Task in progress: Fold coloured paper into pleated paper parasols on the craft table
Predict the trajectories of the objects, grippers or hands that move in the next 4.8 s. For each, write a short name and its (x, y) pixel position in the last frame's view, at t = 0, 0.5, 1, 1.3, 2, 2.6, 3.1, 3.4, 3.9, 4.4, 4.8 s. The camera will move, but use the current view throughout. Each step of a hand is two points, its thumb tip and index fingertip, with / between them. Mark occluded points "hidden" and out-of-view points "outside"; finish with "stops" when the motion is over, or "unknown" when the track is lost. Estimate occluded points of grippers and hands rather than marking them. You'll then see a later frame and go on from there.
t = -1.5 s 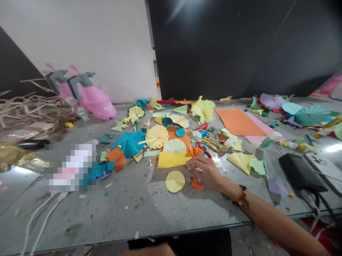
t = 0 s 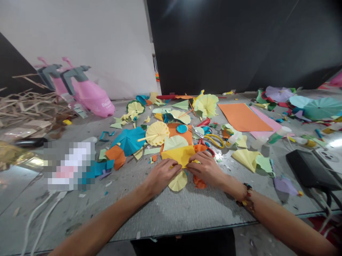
left hand: (181, 170)/(180, 168) (176, 170)/(180, 167) (173, 168)/(177, 165) (173, 167)/(177, 164) (172, 167)/(177, 164) (170, 165)/(174, 164) (167, 163)/(174, 160) (166, 164)/(172, 160) (169, 164)/(173, 162) (176, 168)/(178, 166) (176, 169)/(177, 168)
right hand: (187, 168)/(188, 168) (189, 166)/(186, 167) (189, 165)/(189, 164) (189, 164)/(188, 166) (190, 163)/(189, 163) (192, 161)/(190, 162) (192, 161)/(189, 161) (191, 162)/(189, 161) (191, 161)/(191, 162) (188, 164)/(187, 164) (188, 166)/(187, 167)

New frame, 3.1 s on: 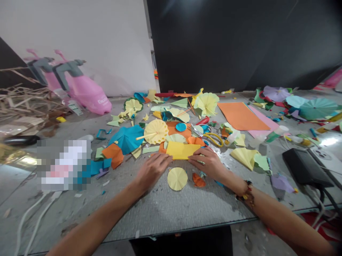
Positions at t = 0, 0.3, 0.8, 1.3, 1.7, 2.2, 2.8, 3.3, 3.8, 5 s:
yellow paper sheet: (182, 151) (181, 151) (180, 151) (181, 153) (180, 155) stops
left hand: (166, 162)/(173, 158) (165, 162)/(171, 159) (168, 163)/(172, 160) (175, 166)/(177, 164) (175, 168)/(176, 167) (177, 170)/(177, 170) (176, 169)/(176, 170) (175, 168)/(176, 169) (175, 171)/(177, 170) (175, 170)/(177, 170)
right hand: (191, 160)/(188, 159) (190, 160)/(188, 159) (190, 159)/(190, 160) (187, 162)/(186, 163) (187, 164)/(186, 166) (187, 168)/(186, 169) stops

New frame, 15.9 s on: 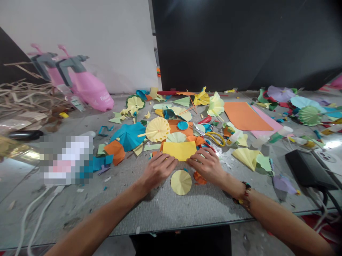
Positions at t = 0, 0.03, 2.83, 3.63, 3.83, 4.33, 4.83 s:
left hand: (173, 163)/(177, 161) (173, 163)/(177, 162) outside (172, 160)/(176, 160) (172, 160)/(177, 159) (174, 162)/(178, 161) (172, 159)/(174, 156)
right hand: (190, 159)/(189, 162) (190, 159)/(189, 162) (192, 160)/(189, 161) (193, 159)/(188, 160) (193, 160)/(188, 160) (195, 159)/(191, 161) (200, 157)/(192, 155)

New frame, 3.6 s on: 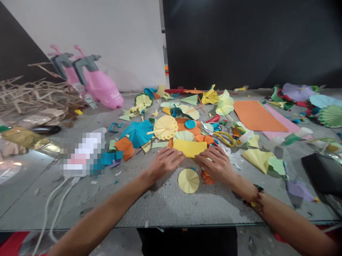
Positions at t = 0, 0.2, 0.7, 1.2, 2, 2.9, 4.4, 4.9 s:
left hand: (180, 158)/(184, 158) (180, 158)/(184, 157) (182, 160)/(185, 159) (180, 157)/(182, 155) (177, 154)/(179, 151) (182, 161)/(184, 161) (181, 161)/(180, 162) (181, 159)/(182, 157)
right hand: (201, 158)/(196, 159) (201, 159)/(196, 159) (203, 159)/(198, 160) (208, 156)/(200, 154) (205, 156)/(201, 153) (200, 161)/(196, 162) (198, 160)/(197, 161) (199, 158)/(196, 159)

